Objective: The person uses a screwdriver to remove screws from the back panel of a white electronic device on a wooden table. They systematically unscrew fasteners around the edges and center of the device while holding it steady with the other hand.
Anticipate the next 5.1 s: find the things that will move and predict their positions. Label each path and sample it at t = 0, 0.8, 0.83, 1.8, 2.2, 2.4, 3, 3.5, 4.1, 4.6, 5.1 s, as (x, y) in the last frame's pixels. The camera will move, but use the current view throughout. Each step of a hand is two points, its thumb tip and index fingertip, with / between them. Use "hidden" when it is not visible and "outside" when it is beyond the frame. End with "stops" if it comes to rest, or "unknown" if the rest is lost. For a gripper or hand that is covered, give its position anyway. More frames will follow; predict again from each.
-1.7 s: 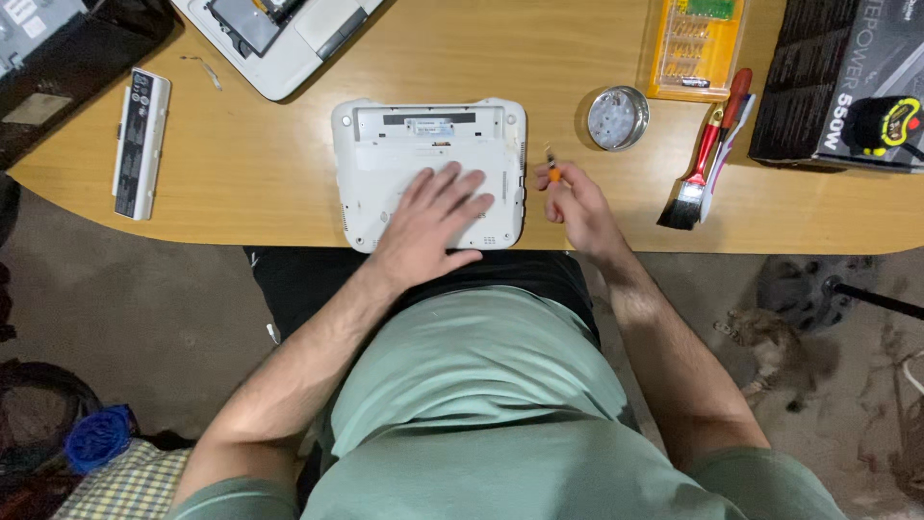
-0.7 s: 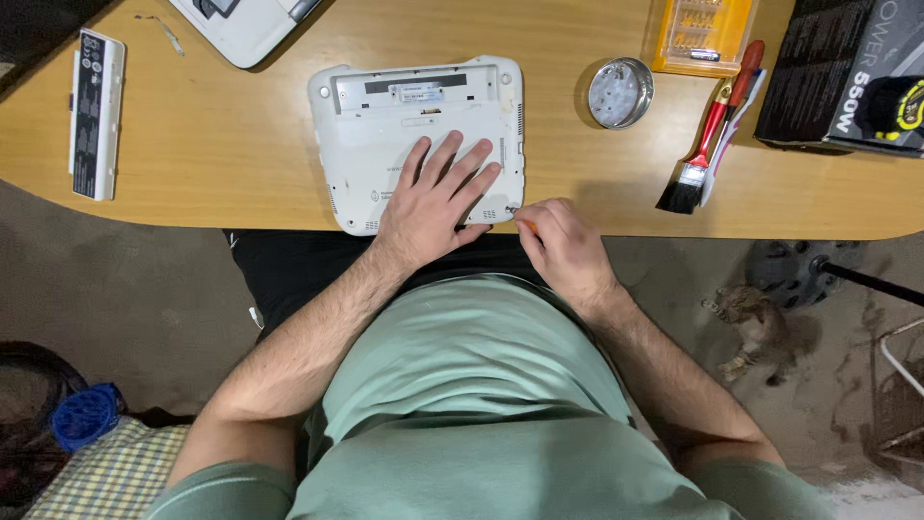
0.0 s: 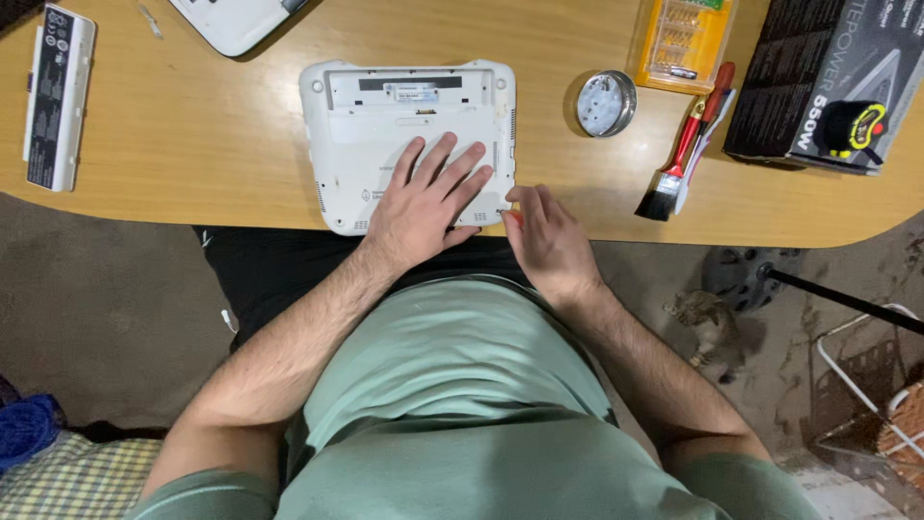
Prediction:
right hand: (508, 214)/(512, 199) (505, 225)/(498, 198) (502, 222)/(499, 196) (507, 218)/(504, 198) (506, 219)/(503, 203) (512, 223)/(504, 202) (506, 217)/(514, 201) (510, 219)/(522, 219) (500, 223)/(513, 224) (502, 226)/(518, 219) (503, 230)/(511, 207)

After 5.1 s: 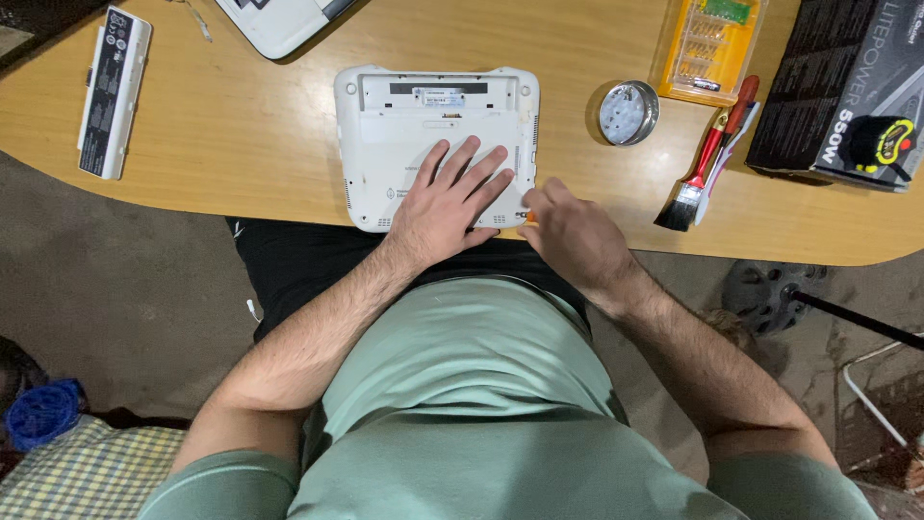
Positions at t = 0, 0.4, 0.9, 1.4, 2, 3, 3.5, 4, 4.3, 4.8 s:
orange-handled screwdriver: (533, 218) (533, 220) (534, 216) (534, 219) (551, 219) (541, 210) (529, 204) (503, 205) (595, 154) (644, 142)
left hand: (493, 229)/(510, 171) (495, 229)/(510, 171) (495, 228)/(511, 172) (495, 227)/(510, 172) (500, 220)/(501, 193) (494, 199)/(494, 196) (496, 207)/(487, 204) (496, 219)/(481, 211) (501, 213)/(483, 208) (469, 179)/(467, 199)
right hand: (523, 232)/(531, 210) (525, 233)/(533, 210) (525, 220)/(541, 216) (540, 225)/(536, 220) (534, 224)/(546, 208) (523, 213)/(530, 199) (501, 214)/(501, 207) (489, 215)/(494, 208) (582, 148)/(580, 157) (632, 138)/(633, 139)

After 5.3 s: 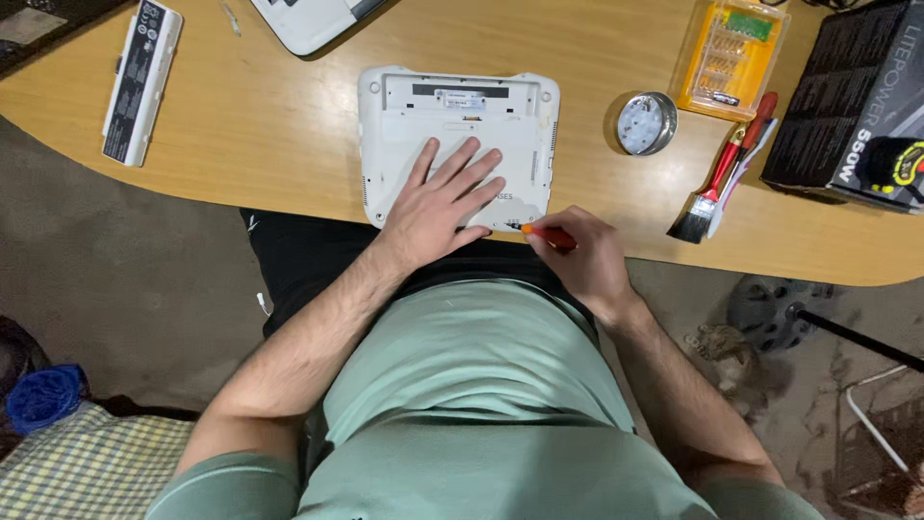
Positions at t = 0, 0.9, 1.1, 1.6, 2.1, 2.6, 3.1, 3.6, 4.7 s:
orange-handled screwdriver: (546, 234) (535, 222) (533, 222) (521, 214) (521, 213) (520, 212) hidden hidden hidden
left hand: (488, 228)/(505, 184) (506, 211)/(518, 161) stops
right hand: (532, 236)/(534, 225) (524, 221)/(531, 218) (524, 223)/(530, 215) (523, 218)/(526, 218) (515, 210)/(518, 210) (520, 216)/(531, 220) (518, 204)/(520, 210) (504, 211)/(514, 208) (524, 212)/(532, 224)

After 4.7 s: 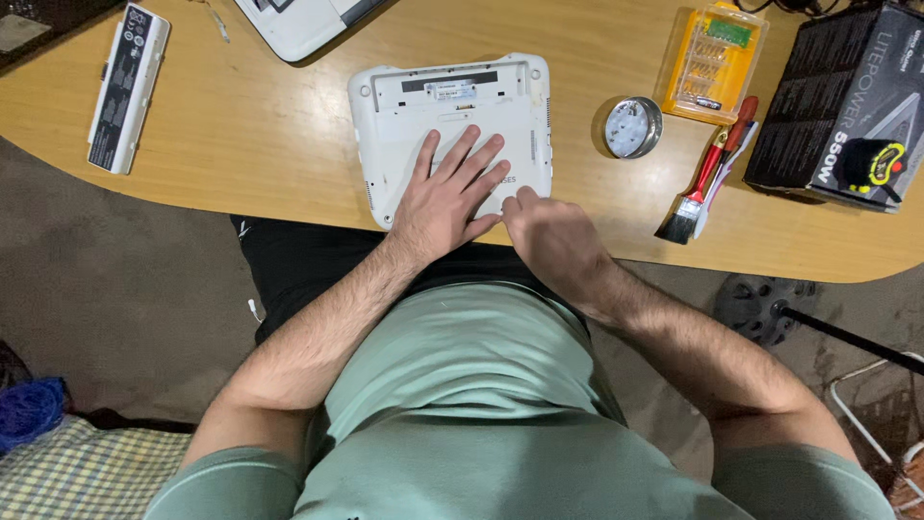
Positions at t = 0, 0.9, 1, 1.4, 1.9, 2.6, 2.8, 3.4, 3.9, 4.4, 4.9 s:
right hand: (516, 214)/(524, 226) (503, 213)/(521, 212) (499, 214)/(518, 211) (504, 215)/(511, 209) (515, 221)/(514, 202) (517, 213)/(517, 208) (512, 219)/(511, 213) (516, 217)/(522, 212) (518, 218)/(529, 224) stops

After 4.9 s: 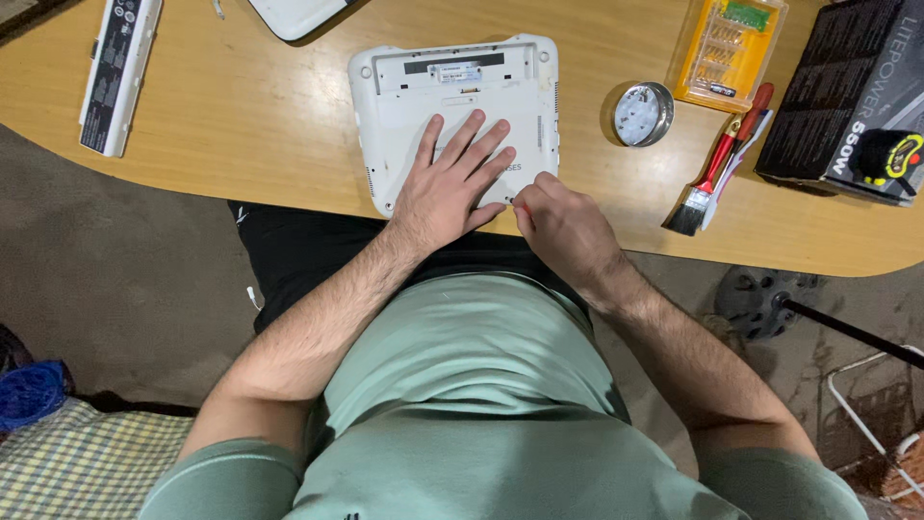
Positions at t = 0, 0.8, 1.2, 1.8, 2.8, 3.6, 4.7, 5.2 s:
right hand: (521, 209)/(526, 212) (512, 203)/(517, 196) (522, 204)/(523, 197) (531, 210)/(529, 203) (522, 206)/(531, 193) (518, 210)/(518, 198) (542, 209)/(524, 193) (524, 212)/(526, 194)

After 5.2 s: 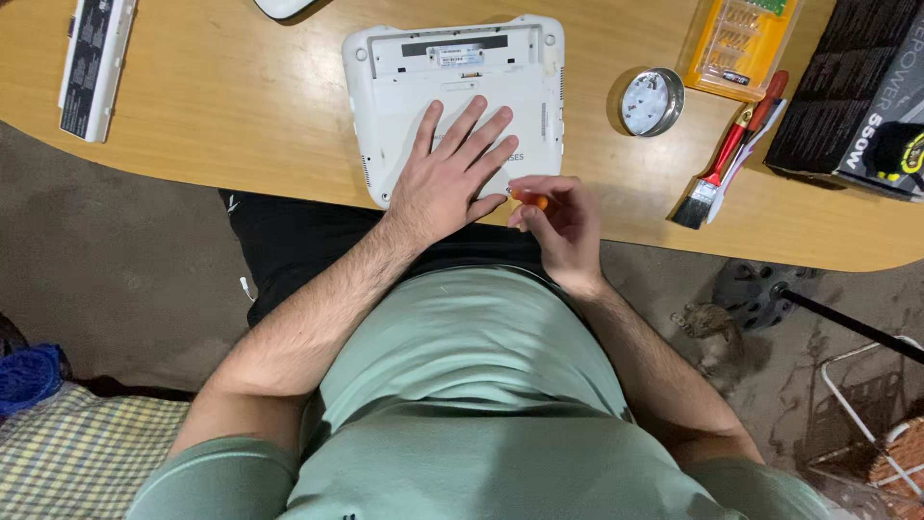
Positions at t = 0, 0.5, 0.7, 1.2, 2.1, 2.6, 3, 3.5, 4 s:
right hand: (526, 205)/(529, 187) (558, 201)/(540, 173) (557, 204)/(538, 179) (549, 205)/(528, 186) (549, 206)/(527, 187) (550, 206)/(529, 192) (550, 206)/(526, 194) (523, 208)/(527, 194) (534, 200)/(526, 203)

